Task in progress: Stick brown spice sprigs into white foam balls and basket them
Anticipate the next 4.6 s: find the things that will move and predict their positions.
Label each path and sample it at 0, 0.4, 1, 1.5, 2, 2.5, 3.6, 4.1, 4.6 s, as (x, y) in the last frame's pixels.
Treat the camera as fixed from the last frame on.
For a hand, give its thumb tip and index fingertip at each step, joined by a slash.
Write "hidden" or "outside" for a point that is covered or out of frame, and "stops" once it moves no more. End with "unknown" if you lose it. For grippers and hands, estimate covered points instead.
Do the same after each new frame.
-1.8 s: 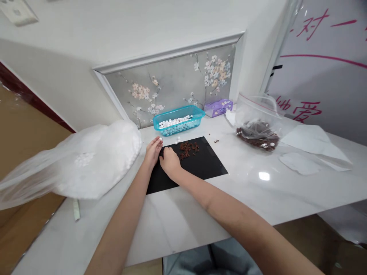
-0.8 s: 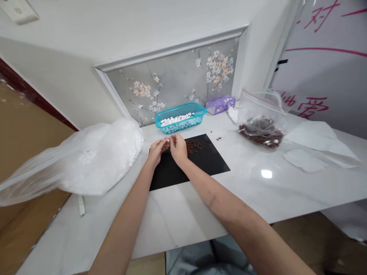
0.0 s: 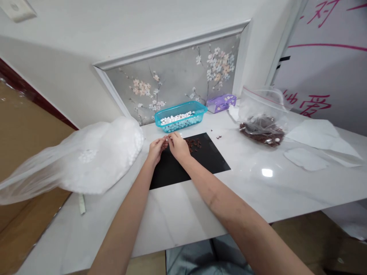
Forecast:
left hand: (165, 137)/(166, 140) (164, 136)/(166, 139) (165, 138)/(167, 139) (166, 138)/(168, 140) (166, 139)/(168, 140) (167, 140)/(167, 141) (177, 143)/(179, 141) (178, 139)/(177, 138) (183, 143)/(183, 142)
right hand: (169, 138)/(167, 140) (169, 140)/(167, 139) (170, 139)/(168, 137) (171, 140)/(168, 139) (171, 140)/(168, 141) (179, 140)/(177, 139) (184, 151)/(181, 152) (186, 144)/(184, 145) (186, 140)/(185, 141)

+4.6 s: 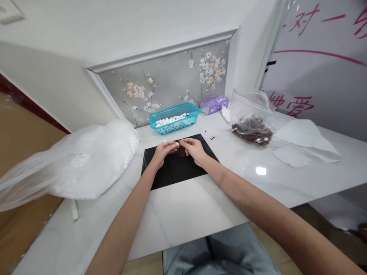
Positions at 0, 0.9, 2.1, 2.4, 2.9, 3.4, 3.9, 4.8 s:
white foam ball: (177, 143) (176, 143) (170, 145) (173, 148) stops
white foam ball: hidden hidden hidden hidden hidden (153, 145) (179, 141) (180, 141)
left hand: (177, 145)/(178, 144) (175, 145)/(176, 145) (172, 146)/(172, 146) (166, 144)/(167, 143) (160, 144)/(158, 145) (158, 143)/(157, 143) (180, 141)/(179, 140) (180, 143)/(180, 141)
right hand: (180, 142)/(180, 143) (176, 147)/(177, 143) (180, 151)/(181, 150) (181, 155)/(181, 155) (182, 151)/(180, 152) (181, 149)/(181, 151) (183, 140)/(182, 142) (182, 144)/(181, 141)

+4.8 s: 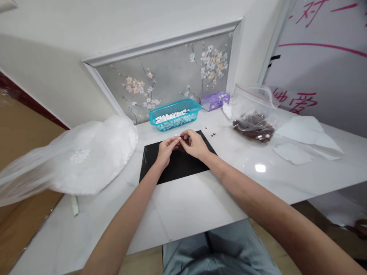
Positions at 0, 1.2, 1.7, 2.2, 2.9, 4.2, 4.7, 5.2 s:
white foam ball: (179, 137) (179, 139) (178, 138) (175, 137) (165, 142) hidden hidden hidden
white foam ball: hidden hidden hidden hidden hidden (181, 142) (174, 137) (180, 139)
left hand: (180, 140)/(180, 138) (180, 141)/(181, 140) (180, 140)/(180, 139) (173, 137)/(175, 137) (165, 139)/(165, 141) (181, 141)/(181, 142) (174, 137)/(173, 137) (180, 140)/(180, 140)
right hand: (182, 140)/(181, 137) (182, 142)/(179, 142) (182, 142)/(179, 141) (184, 142)/(181, 137) (176, 134)/(177, 135) (183, 142)/(180, 142) (184, 151)/(187, 152) (185, 139)/(185, 142)

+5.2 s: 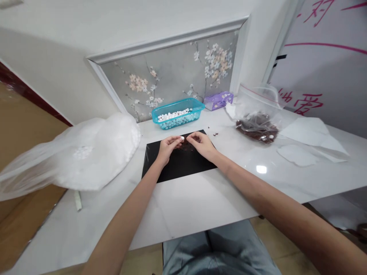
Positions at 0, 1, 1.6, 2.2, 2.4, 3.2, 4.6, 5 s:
white foam ball: (175, 145) (175, 145) (175, 145) (175, 145) (175, 145) (175, 145) (155, 142) (152, 142)
white foam ball: (182, 137) (183, 139) (183, 140) (182, 140) (182, 139) (175, 142) (155, 138) (153, 138)
left hand: (182, 139)/(182, 138) (182, 141)/(183, 139) (182, 142)/(183, 140) (182, 142)/(183, 141) (181, 141)/(182, 140) (170, 139)/(170, 139) (156, 131)/(160, 135) (154, 131)/(158, 136)
right hand: (188, 138)/(188, 140) (185, 141)/(188, 143) (184, 141)/(190, 146) (184, 141)/(189, 148) (184, 140)/(188, 147) (186, 138)/(190, 145) (186, 140)/(191, 147) (185, 141)/(191, 148)

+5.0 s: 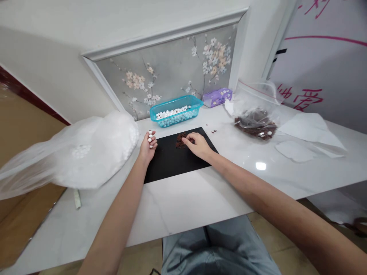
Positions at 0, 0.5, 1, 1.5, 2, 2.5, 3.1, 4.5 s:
white foam ball: (150, 140) (169, 145) (174, 146) (175, 146) (175, 147) (170, 144) hidden hidden
white foam ball: (151, 136) (173, 140) (180, 140) (181, 141) (183, 141) (181, 139) hidden hidden
left hand: (152, 130)/(155, 134) (174, 133)/(174, 140) (179, 134)/(179, 142) (180, 136)/(179, 144) (181, 136)/(181, 143) (177, 136)/(178, 141) unknown
right hand: (183, 139)/(189, 145) (180, 142)/(183, 144) (181, 142)/(182, 142) (181, 142)/(181, 142) (182, 143)/(183, 142) (182, 142)/(181, 140) (177, 144)/(171, 138) (193, 135)/(191, 140)

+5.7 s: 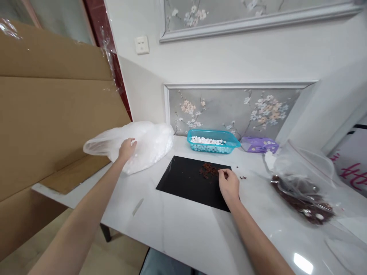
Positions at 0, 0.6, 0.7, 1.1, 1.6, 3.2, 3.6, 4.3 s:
white plastic bag of foam balls: (141, 145) (138, 147) (138, 146) (137, 146) (136, 146) (147, 151) (144, 152) (144, 153)
left hand: (139, 146)/(135, 143) (136, 156)/(133, 155) (132, 150)/(128, 149) unknown
right hand: (221, 170)/(218, 173) (221, 171)/(219, 174) (220, 171)/(218, 174) (220, 170)/(219, 174) (220, 170)/(218, 174) (220, 170)/(217, 173) (215, 172)/(213, 175) (214, 175)/(211, 174)

